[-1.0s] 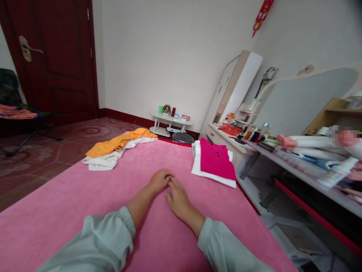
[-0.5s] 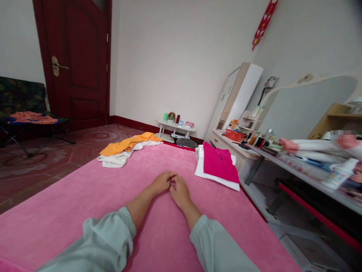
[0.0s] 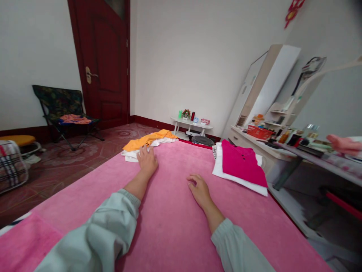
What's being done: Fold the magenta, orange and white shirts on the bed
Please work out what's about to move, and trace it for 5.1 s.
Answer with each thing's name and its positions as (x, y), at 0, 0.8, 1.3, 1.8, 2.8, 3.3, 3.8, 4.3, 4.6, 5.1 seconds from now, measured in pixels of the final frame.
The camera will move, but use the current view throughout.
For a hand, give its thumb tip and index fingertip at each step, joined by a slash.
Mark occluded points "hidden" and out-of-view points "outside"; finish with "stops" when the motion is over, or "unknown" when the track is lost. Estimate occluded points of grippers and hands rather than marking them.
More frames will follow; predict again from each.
orange shirt with black trim: (150, 138) (155, 138) (168, 140) (183, 165) (184, 175) (191, 173) (197, 167) (190, 173) (176, 207) (203, 197)
left hand: (156, 156)/(153, 147) (143, 151)/(139, 147) (166, 136)/(162, 136) (180, 147)/(178, 146) (172, 151)/(169, 151) (174, 153)/(172, 149) (167, 145)/(167, 145) (158, 152)/(157, 151) (181, 152)/(182, 150) (204, 176)/(203, 169)
right hand: (191, 184)/(187, 180) (191, 183)/(187, 180) (192, 182)/(189, 177) (195, 174)/(194, 175) unknown

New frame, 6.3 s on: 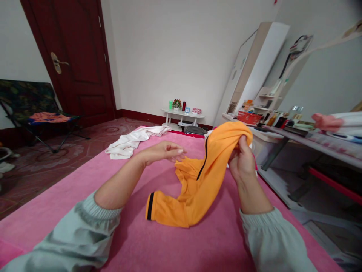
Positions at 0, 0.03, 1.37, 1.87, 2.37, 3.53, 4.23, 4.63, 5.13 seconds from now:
orange shirt with black trim: (201, 185) (201, 185) (176, 169) (183, 174) (181, 149) (181, 156) (173, 153) (169, 153) (175, 153)
left hand: (184, 155)/(187, 154) (187, 156)/(190, 153) (169, 153)/(166, 149) (155, 171)/(165, 160) (149, 132)/(151, 119) (169, 152)/(166, 158) (148, 145)/(149, 148) (141, 146)/(142, 147) (150, 143)/(150, 147)
right hand: (243, 133)/(236, 132) (240, 133)/(233, 132) (189, 180)/(191, 166) (208, 176)/(208, 174) (201, 156)/(210, 140) (189, 175)/(191, 163) (186, 176)/(184, 172) (178, 182)/(173, 173) (202, 156)/(204, 154)

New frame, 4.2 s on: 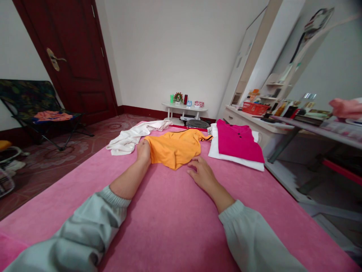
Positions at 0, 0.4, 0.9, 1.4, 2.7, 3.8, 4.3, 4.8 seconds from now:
orange shirt with black trim: (175, 147) (171, 148) (177, 147) (183, 171) (181, 177) (179, 170) (174, 178) (174, 181)
left hand: (148, 141)/(150, 144) (142, 142)/(143, 143) (150, 138)/(150, 142) (154, 142)/(156, 145) (156, 129)/(154, 127) (134, 195)/(151, 185) unknown
right hand: (189, 171)/(186, 167) (181, 177)/(175, 168) (206, 150)/(208, 148) (221, 164)/(216, 164) (148, 202)/(139, 198) (234, 200)/(220, 185) (240, 212)/(226, 210) (218, 195)/(219, 198)

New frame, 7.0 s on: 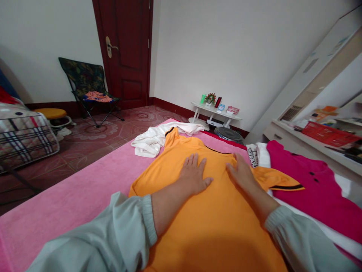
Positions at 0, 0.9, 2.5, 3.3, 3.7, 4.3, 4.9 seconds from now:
orange shirt with black trim: (206, 210) (200, 203) (201, 207) (201, 206) (202, 204) (203, 207) (202, 216)
left hand: (213, 178)/(205, 159) (195, 147)/(194, 138) (197, 138)/(197, 138) (201, 157)/(198, 153) (202, 157)/(201, 150) (203, 158)/(199, 149) (192, 185)/(188, 169)
right hand: (229, 163)/(234, 154) (232, 169)/(241, 167) (232, 169)/(240, 167) (235, 163)/(236, 161) (236, 155)/(236, 153) (221, 172)/(228, 165) (229, 196)/(234, 183)

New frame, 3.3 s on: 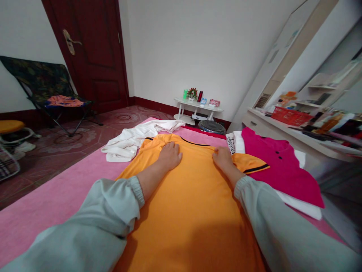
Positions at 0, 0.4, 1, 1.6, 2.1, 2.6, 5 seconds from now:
orange shirt with black trim: (187, 200) (188, 198) (187, 201) (185, 211) (184, 230) (170, 237) (174, 221)
left hand: (182, 153)/(178, 149) (182, 153)/(182, 146) (183, 154)/(180, 145) (171, 183)/(168, 167) outside/(148, 213) (21, 267)/(38, 251) unknown
right hand: (215, 154)/(216, 151) (216, 146)/(216, 144) (202, 165)/(209, 156) (208, 186)/(213, 173) (221, 238)/(221, 208) (192, 203)/(192, 203) (187, 164)/(189, 159)

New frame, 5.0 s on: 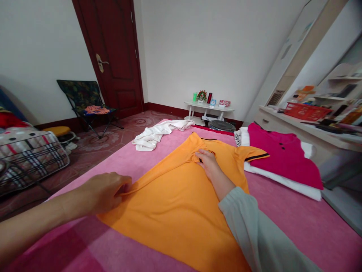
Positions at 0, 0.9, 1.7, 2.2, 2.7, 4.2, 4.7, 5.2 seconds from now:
orange shirt with black trim: (187, 196) (201, 188) (195, 188) (198, 185) (200, 183) (205, 197) (208, 199) (201, 199)
right hand: (196, 152)/(198, 149) (207, 146)/(207, 141) (210, 141)/(210, 134) (197, 133)/(196, 134) unknown

